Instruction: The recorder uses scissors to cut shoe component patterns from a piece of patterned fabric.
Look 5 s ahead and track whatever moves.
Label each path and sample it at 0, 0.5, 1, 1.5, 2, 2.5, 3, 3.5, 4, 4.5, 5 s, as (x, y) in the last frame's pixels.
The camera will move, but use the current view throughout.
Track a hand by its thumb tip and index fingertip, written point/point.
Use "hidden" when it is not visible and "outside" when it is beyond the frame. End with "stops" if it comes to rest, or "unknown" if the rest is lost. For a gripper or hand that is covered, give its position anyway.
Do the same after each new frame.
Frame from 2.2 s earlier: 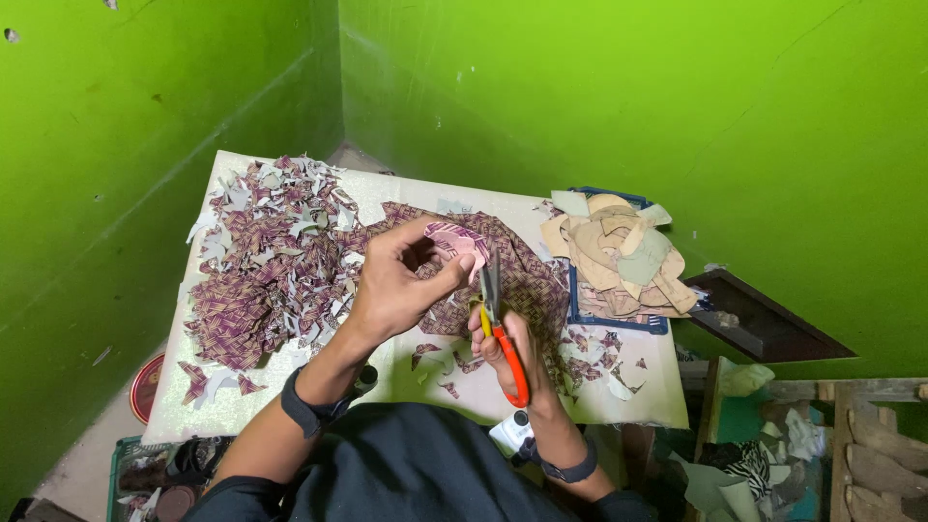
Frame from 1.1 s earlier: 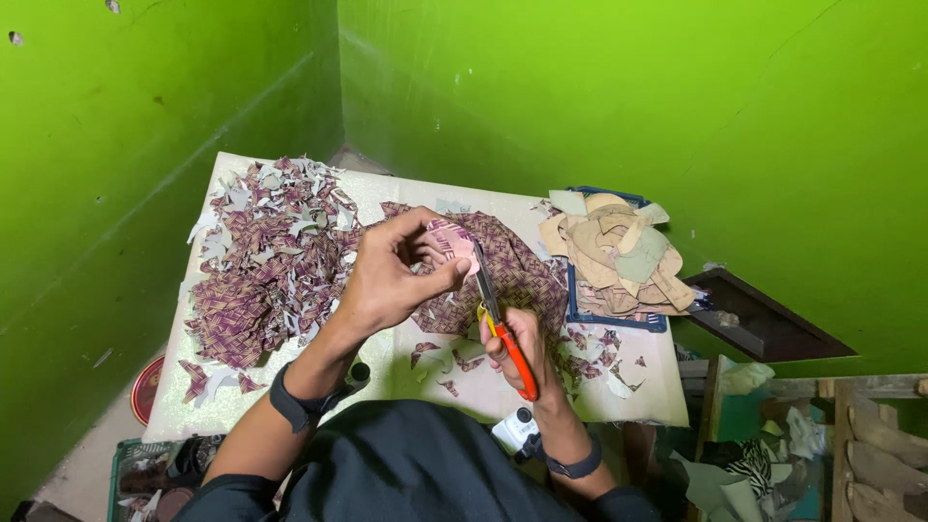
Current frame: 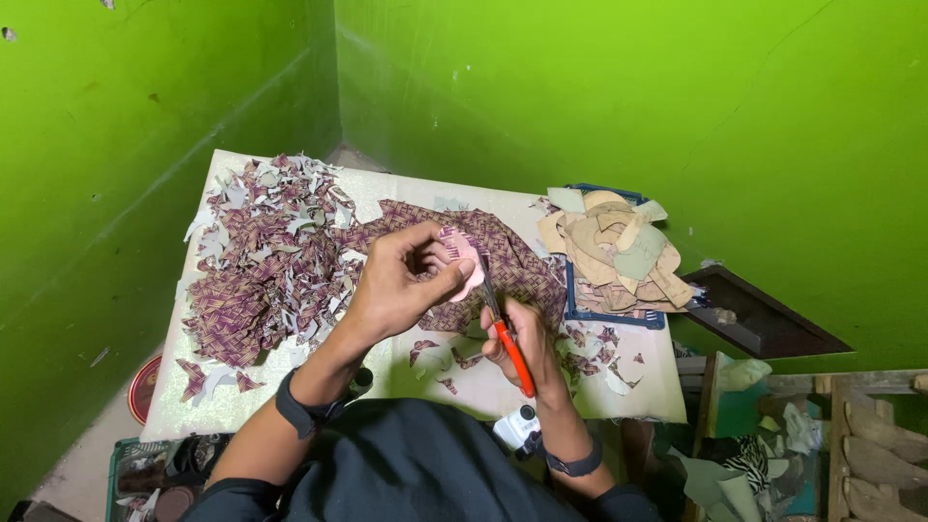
scissors with orange and yellow handles: (499, 322) (497, 314) (530, 301) (541, 300) (508, 316) (495, 327) (494, 326) (494, 326) (491, 321) (533, 302) (555, 299)
pink pattern template: (463, 264) (475, 268) (466, 267) (476, 295) (462, 270) (466, 271) (461, 273) (467, 283) (466, 278) (472, 319) (479, 293)
small purple patterned fabric cutout: (457, 242) (470, 248) (463, 252) (474, 285) (458, 254) (463, 255) (459, 256) (466, 266) (463, 262) (474, 309) (494, 285)
left hand: (469, 265)/(454, 265) (481, 270)/(477, 263) (469, 273)/(458, 272) (476, 305)/(464, 299) (461, 273)/(457, 258) (467, 277)/(463, 267) (463, 277)/(452, 268) (469, 284)/(461, 279) (469, 283)/(467, 274) (474, 326)/(473, 316) (462, 292)/(445, 233)
right hand: (481, 349)/(489, 325) (496, 345)/(478, 325) (503, 316)/(500, 310) (495, 304)/(520, 294) (492, 343)/(488, 323) (478, 356)/(482, 332) (484, 364)/(488, 337) (480, 363)/(485, 329) (477, 350)/(486, 341) (491, 317)/(507, 310) (508, 296)/(528, 294)

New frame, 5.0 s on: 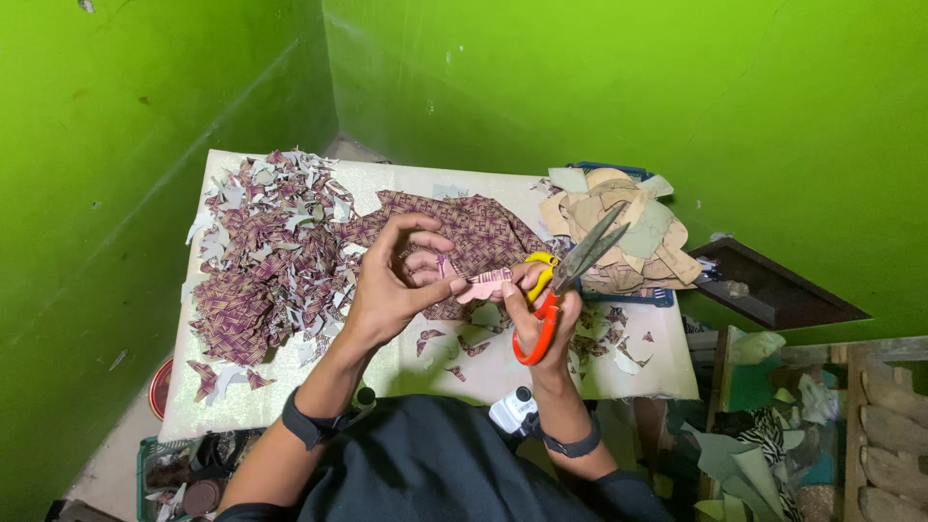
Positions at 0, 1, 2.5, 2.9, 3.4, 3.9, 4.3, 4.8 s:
scissors with orange and yellow handles: (554, 287) (549, 294) (546, 296) (549, 288) (550, 287) (541, 291) (522, 312) (498, 321)
pink pattern template: (476, 286) (472, 275) (474, 281) (466, 271) (466, 264) (469, 266) (454, 228) (455, 224)
small purple patterned fabric cutout: (490, 277) (488, 273) (487, 287) (479, 275) (478, 266) (482, 270) (472, 237) (473, 234)
left hand: (457, 286)/(437, 226) (456, 268)/(453, 252) (477, 292)/(477, 263) (468, 286)/(468, 251) (471, 283)/(472, 242) (475, 286)/(478, 243) (463, 249)/(468, 202) (463, 246)/(471, 198)
right hand: (506, 287)/(526, 283) (502, 290)/(522, 290) (500, 299)/(517, 297) (503, 289)/(516, 290) (505, 291)/(517, 286) (492, 294)/(511, 292) (501, 332)/(498, 314) (493, 355)/(480, 326)

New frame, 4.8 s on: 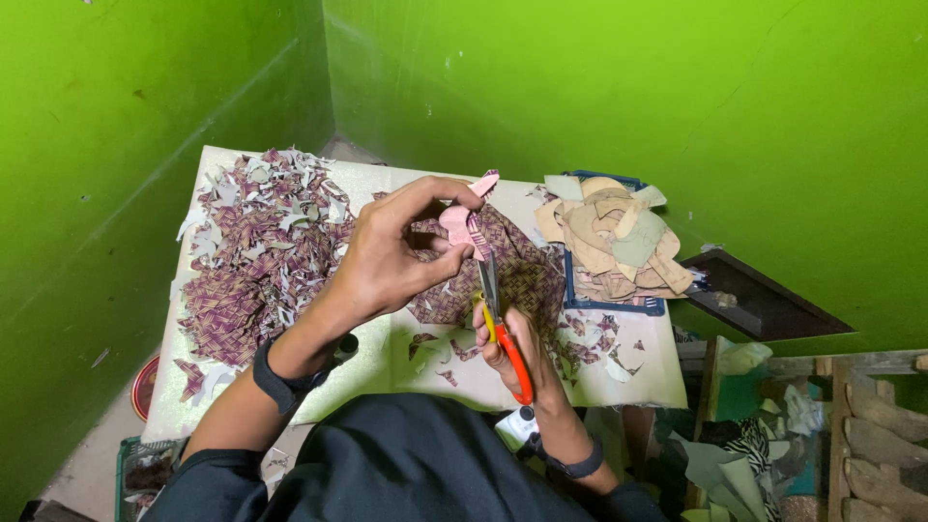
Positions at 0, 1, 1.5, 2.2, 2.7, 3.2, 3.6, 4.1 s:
scissors with orange and yellow handles: (496, 322) (499, 316) (499, 316) (502, 317) (501, 316) (499, 316) (498, 316) (518, 324)
pink pattern template: (458, 223) (460, 228) (455, 227) (463, 237) (468, 240) (469, 242) (469, 245) (441, 240)
left hand: (465, 246)/(475, 197) (467, 252)/(477, 205) (463, 249)/(473, 202) (466, 261)/(483, 213) (472, 265)/(489, 218) (471, 270)/(490, 219) (470, 273)/(490, 218) (449, 273)/(461, 217)
right hand: (491, 355)/(477, 327) (500, 353)/(485, 325) (492, 352)/(495, 331) (488, 356)/(498, 329) (482, 353)/(495, 329) (485, 357)/(493, 329) (484, 354)/(492, 330) (505, 353)/(499, 326)

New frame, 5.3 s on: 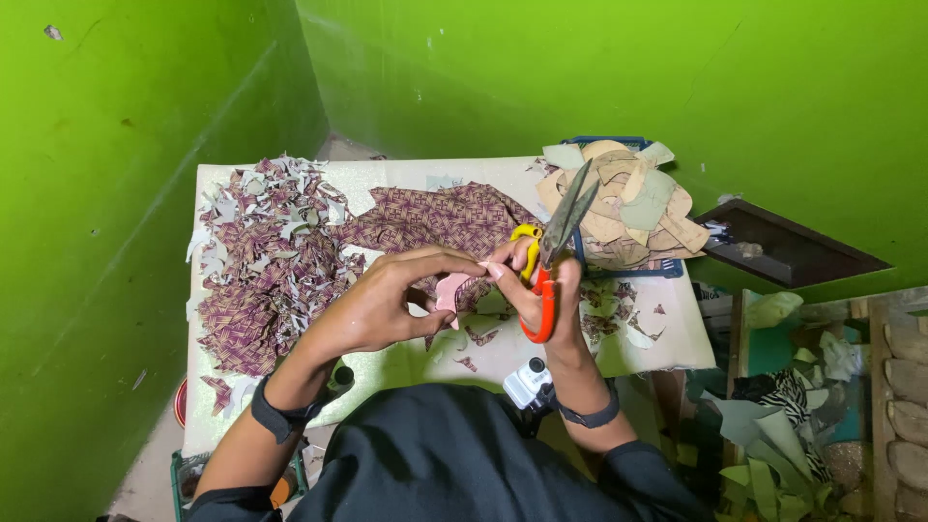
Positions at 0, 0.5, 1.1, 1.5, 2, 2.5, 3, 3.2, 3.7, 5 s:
scissors with orange and yellow handles: (544, 264) (547, 273) (520, 337) (509, 339) (510, 339) (509, 337) (508, 337) (508, 335) (508, 332) (498, 313)
pink pattern template: (450, 290) (446, 293) (394, 275) (403, 289) (419, 291) (423, 291) (424, 293) (425, 296) (431, 299) (405, 228)
small purple patterned fabric cutout: (463, 293) (460, 294) (406, 284) (415, 302) (424, 305) (427, 306) (425, 310) (423, 313) (428, 318) (419, 235)
left hand: (449, 323)/(479, 271) (439, 336)/(478, 274) (360, 317)/(436, 274) (361, 321)/(449, 295) (373, 334)/(457, 309) (378, 331)/(464, 306) (380, 325)/(469, 302) (381, 327)/(471, 308) (390, 330)/(475, 314) (412, 244)/(391, 200)
right hand: (499, 269)/(516, 265) (500, 283)/(518, 274) (537, 379)/(514, 344) (528, 379)/(507, 344) (534, 378)/(510, 348) (544, 378)/(514, 349) (546, 379)/(517, 353) (532, 375)/(523, 350) (515, 374)/(523, 347) (498, 345)/(497, 329)

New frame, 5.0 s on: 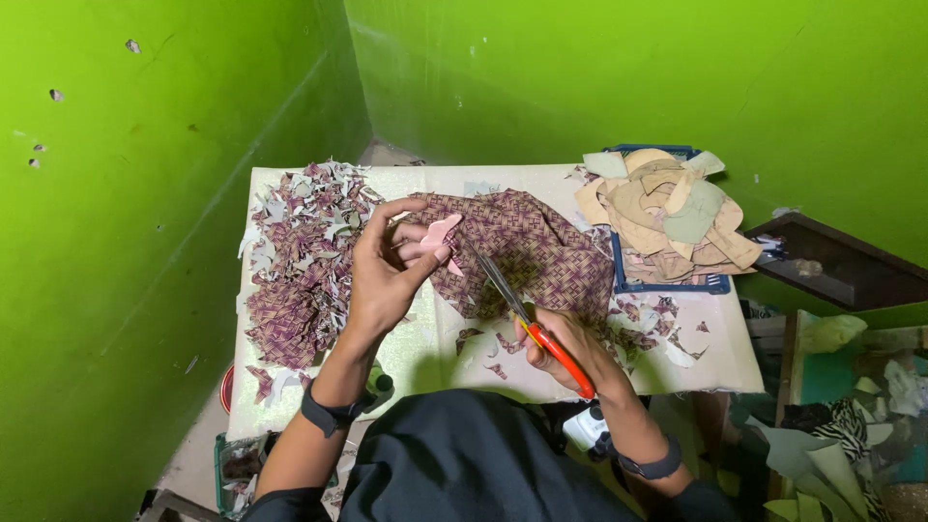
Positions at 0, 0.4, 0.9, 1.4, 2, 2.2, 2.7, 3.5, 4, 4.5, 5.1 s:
scissors with orange and yellow handles: (528, 322) (524, 322) (527, 328) (529, 332) (526, 330) (531, 332) (518, 329) (497, 321) (505, 325) (550, 279) (541, 292)
pink pattern template: (438, 236) (432, 237) (434, 243) (432, 246) (424, 247) (427, 248) (436, 257) (441, 265) (458, 270) (473, 263) (477, 275)
small purple patterned fabric cutout: (451, 244) (449, 246) (451, 256) (449, 259) (446, 258) (448, 260) (456, 263) (458, 248) (467, 248) (472, 245) (474, 265)
left hand: (444, 252)/(425, 209) (440, 250)/(429, 231) (441, 260)/(430, 239) (439, 261)/(429, 237) (439, 261)/(426, 236) (440, 264)/(422, 230) (449, 273)/(420, 230) (455, 278)/(419, 236) (466, 277)/(441, 246) (484, 270)/(479, 259) (492, 271)/(486, 278)
right hand: (526, 355)/(526, 338) (510, 358)/(535, 336) (519, 371)/(544, 337) (522, 374)/(550, 343) (519, 375)/(543, 337) (530, 375)/(550, 343) (507, 372)/(535, 334) (479, 365)/(501, 330) (491, 364)/(507, 340) (543, 300)/(557, 277) (551, 299)/(542, 290)

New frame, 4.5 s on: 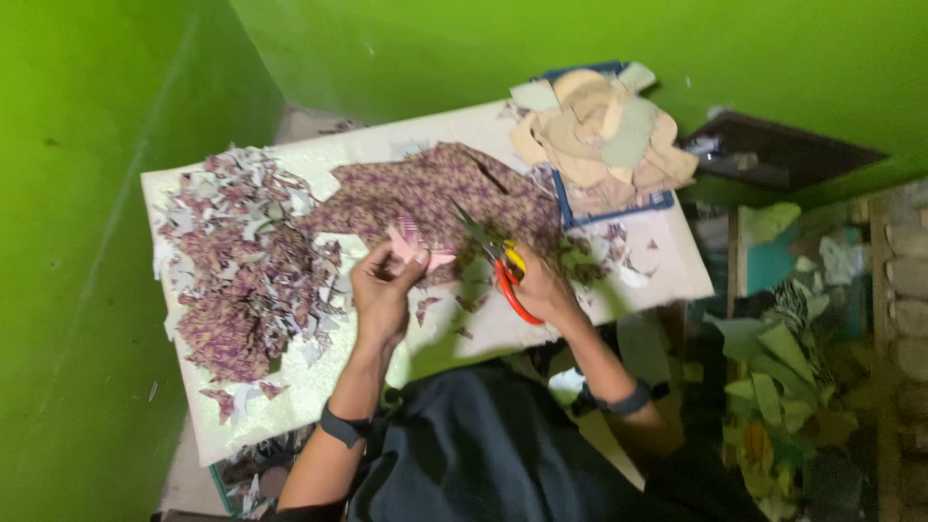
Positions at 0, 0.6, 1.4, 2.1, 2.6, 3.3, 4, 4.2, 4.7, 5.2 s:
scissors with orange and yellow handles: (497, 257) (498, 264) (712, 193) (712, 193) (712, 193) (712, 193) (712, 193) (624, 168) (624, 186) (707, 126)
pink pattern template: (412, 251) (421, 261) (478, 289) (474, 251) (437, 248) (470, 257) (484, 256) (483, 254) (482, 251) (494, 238)
small purple patterned fabric cutout: (409, 232) (416, 250) (464, 285) (462, 251) (453, 227) hidden hidden hidden hidden hidden
left hand: (425, 257)/(419, 245) (436, 255)/(431, 263) (477, 287)/(473, 293) (474, 245)/(471, 258) (449, 236)/(449, 247) (474, 254)/(471, 252) (483, 253)/(478, 255) (483, 256)/(479, 256) (481, 253)/(480, 256) (493, 241)/(487, 242)
right hand: (495, 277)/(508, 251) (512, 267)/(503, 259) (510, 291)/(484, 271) (491, 249)/(481, 235) (463, 231)/(461, 218) (507, 244)/(505, 238) (536, 248)/(538, 243) (548, 249)/(547, 241) (551, 268)/(542, 255) (576, 251)/(577, 240)

